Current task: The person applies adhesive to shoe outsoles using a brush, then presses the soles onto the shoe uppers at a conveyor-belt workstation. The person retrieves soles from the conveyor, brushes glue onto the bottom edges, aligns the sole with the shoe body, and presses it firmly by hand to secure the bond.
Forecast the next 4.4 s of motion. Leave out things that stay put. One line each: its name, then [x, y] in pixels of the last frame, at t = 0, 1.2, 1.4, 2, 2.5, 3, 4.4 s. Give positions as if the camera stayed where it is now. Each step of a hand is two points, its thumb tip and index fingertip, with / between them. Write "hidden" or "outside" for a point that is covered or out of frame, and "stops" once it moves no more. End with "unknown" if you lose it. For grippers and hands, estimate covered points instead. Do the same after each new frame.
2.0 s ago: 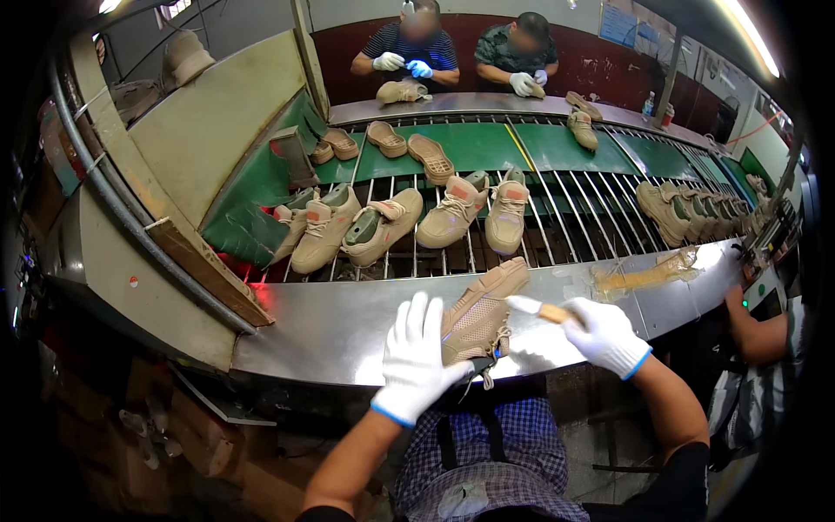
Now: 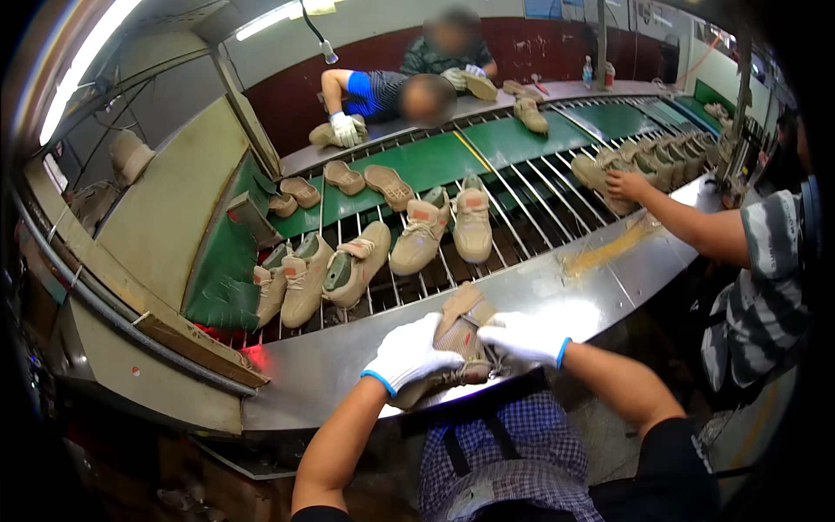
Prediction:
wooden-handled knife: [480, 325] [477, 325] [476, 328] [554, 295] stops
beige sneaker with sole: [447, 342] [425, 344] [427, 341] [423, 360] [433, 336] [443, 369] [571, 193]
left hand: [462, 361]/[439, 319] [469, 339]/[448, 288] [471, 338]/[453, 286] [460, 418]/[467, 374] [456, 375]/[450, 333] [453, 420]/[470, 390] [309, 246]/[299, 223]
right hand: [482, 332]/[490, 336] [473, 337]/[488, 332] [474, 342]/[473, 358] [505, 332]/[506, 314] [468, 307]/[468, 302] [491, 383]/[500, 363] [583, 197]/[591, 183]

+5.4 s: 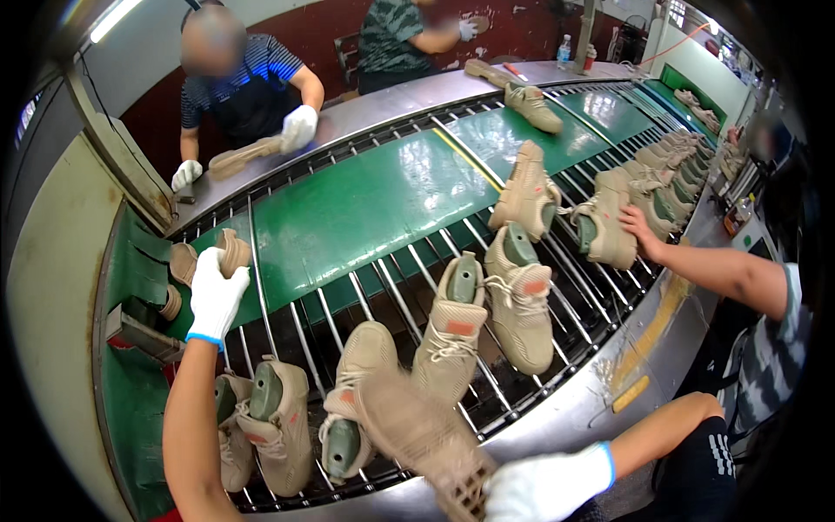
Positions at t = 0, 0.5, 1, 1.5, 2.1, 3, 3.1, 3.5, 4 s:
beige laced shoe upper: [519, 301] [494, 277] [608, 326] [562, 496] [562, 495] outside outside outside outside
tan rubber outsole: [424, 441] outside outside outside outside outside outside outside outside
tan rubber outsole: [232, 252] outside outside stops
left hand: [240, 269]/[225, 257] outside outside [568, 521]/[539, 497] outside/[487, 485] outside outside outside outside/[593, 492]
right hand: outside/[511, 520] [473, 281]/[513, 240] [622, 342]/[600, 316] [582, 483]/[543, 500] [580, 472]/[538, 489] [573, 518]/[539, 519] [572, 519]/[539, 521] [587, 514]/outside [611, 486]/[572, 501]

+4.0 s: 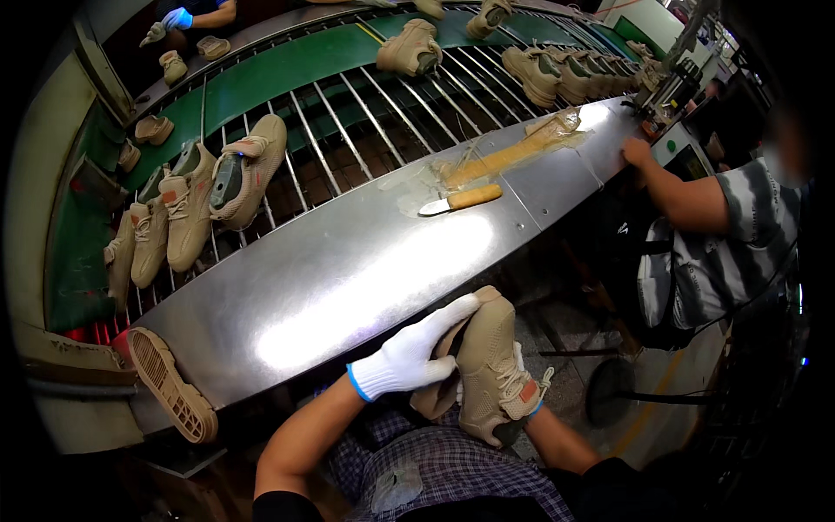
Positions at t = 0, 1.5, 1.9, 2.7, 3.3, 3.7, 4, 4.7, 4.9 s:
beige laced shoe upper: [493, 371] [355, 432] [351, 423] [355, 433] [351, 434] [339, 416] [344, 442] [357, 403] [364, 398]
tan rubber outsole: [447, 359] [356, 368] [397, 402] [366, 373] [372, 391] [357, 370] [371, 376] [405, 390] [406, 412]
left hand: [459, 366]/[468, 298] [327, 395]/[317, 329] [333, 387]/[319, 326] [327, 333]/[330, 338] [322, 328]/[322, 343] [265, 315]/[292, 311] [277, 332]/[286, 312] [372, 433]/[351, 368] [386, 428]/[351, 366]
right hand: [514, 337]/[465, 344] [417, 422]/[388, 380] [332, 350]/[328, 326] [390, 391]/[365, 353] [369, 397]/[338, 358] [365, 429]/[345, 362] [319, 423]/[294, 345] [410, 356]/[377, 342] [357, 398]/[340, 354]

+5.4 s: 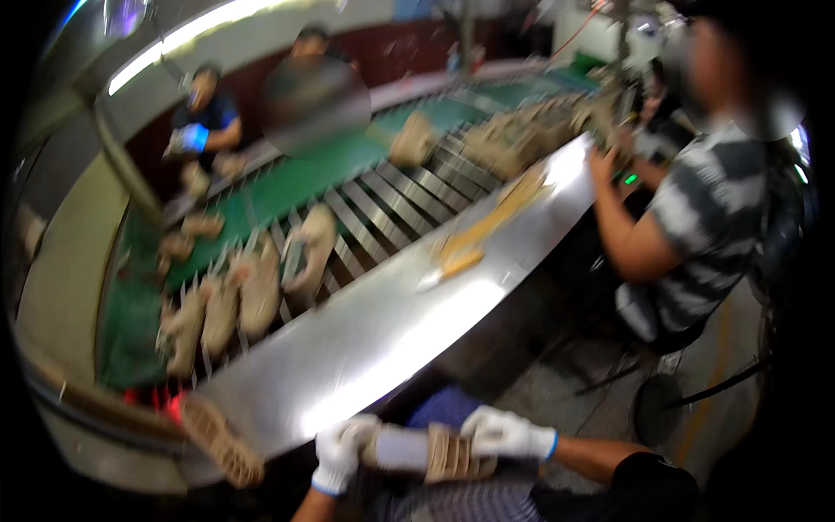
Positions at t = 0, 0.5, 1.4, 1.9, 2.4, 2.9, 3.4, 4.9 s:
wooden-handled knife: [451, 269] [451, 269] [451, 269] [451, 269] [461, 260] [327, 370] [326, 359] [332, 365]
beige laced shoe upper: [398, 449] [415, 412] [407, 416] [371, 413] [317, 375] [327, 371] [322, 379] [306, 387]
tan rubber outsole: [457, 454] [449, 443] [430, 439] [416, 407] [305, 351] [311, 340] [309, 345] [287, 370]
left hand: [365, 425]/[373, 425] [450, 463]/[423, 439] [440, 454]/[399, 439] [372, 452]/[347, 379] [306, 411]/[297, 423] [343, 412]/[290, 370] [328, 421]/[283, 377] [342, 383]/[298, 332]
right hand: [472, 450]/[469, 441] [456, 458]/[442, 419] [444, 463]/[418, 408] [411, 419]/[386, 398] [480, 269]/[478, 253] [351, 376]/[357, 360] [348, 360]/[357, 338] [345, 368]/[362, 359]

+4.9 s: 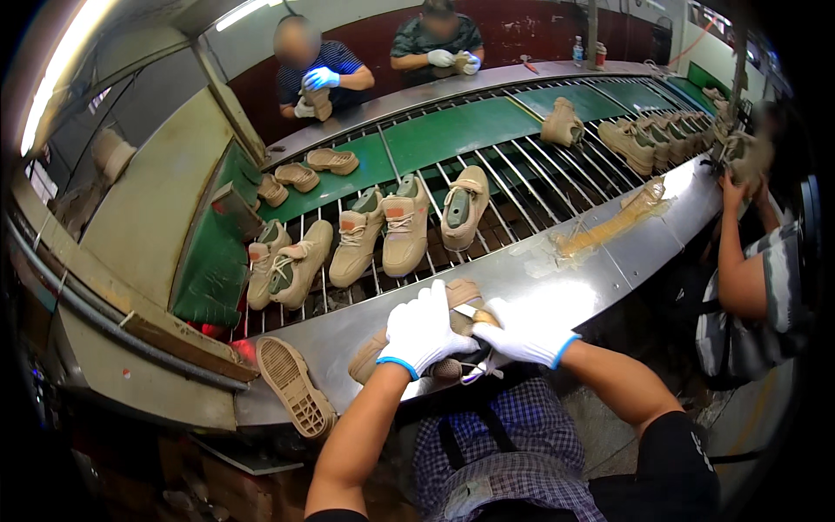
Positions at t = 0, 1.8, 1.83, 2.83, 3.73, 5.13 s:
wooden-handled knife: [478, 316] [497, 308] [505, 305] stops
beige laced shoe upper: [431, 342] [434, 343] [437, 343] [419, 416] [431, 434] [568, 168]
tan rubber outsole: [415, 320] [423, 316] [426, 314] [439, 388] [464, 412] [586, 169]
beige laced shoe upper: [465, 207] [465, 207] [465, 207] [465, 207] [465, 207] [553, 314]
left hand: [473, 341]/[436, 283] [401, 352]/[389, 327] [401, 348]/[390, 326] [367, 327]/[376, 346] [378, 348]/[383, 348] [271, 343]/[239, 336]
right hand: [479, 327]/[494, 322] [508, 316]/[518, 299] [513, 312]/[524, 296] [459, 408]/[461, 399] [465, 432]/[446, 407] [611, 315]/[566, 310]

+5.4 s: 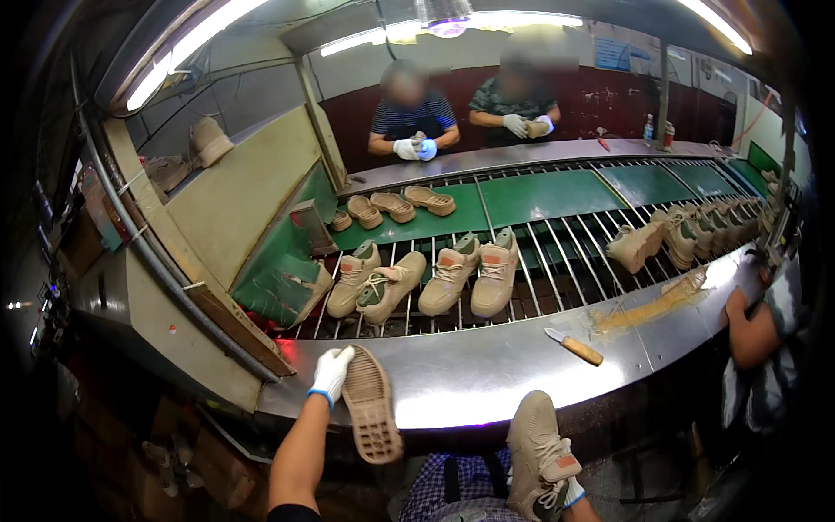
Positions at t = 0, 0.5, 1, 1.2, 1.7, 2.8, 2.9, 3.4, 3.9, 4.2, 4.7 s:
tan rubber outsole: [370, 405] [509, 428] [495, 437] [492, 439] [516, 445] [504, 468] [502, 472] [530, 458] [526, 463] [518, 468] [460, 423]
beige laced shoe upper: [540, 457] [544, 481] [519, 478] [515, 479] [538, 478] [546, 484] [545, 486] [547, 487] [538, 491] [535, 489] [439, 459]
left hand: [354, 349]/[351, 352] [513, 443]/[512, 408] [504, 475]/[498, 418] [501, 473]/[495, 420] [526, 461]/[540, 418] [543, 433]/[564, 418] [540, 437]/[561, 422] [518, 474]/[548, 435] [507, 486]/[532, 444] [502, 498]/[510, 442] [441, 429]/[454, 380]
right hand: [570, 433]/[516, 448] [571, 456]/[531, 464] [542, 462]/[504, 474] [531, 468]/[506, 473] [560, 462]/[523, 467] [574, 475]/[543, 472] [572, 476]/[541, 472] [564, 482]/[540, 475] [550, 484]/[534, 473] [546, 471]/[530, 460] [480, 487]/[487, 456]

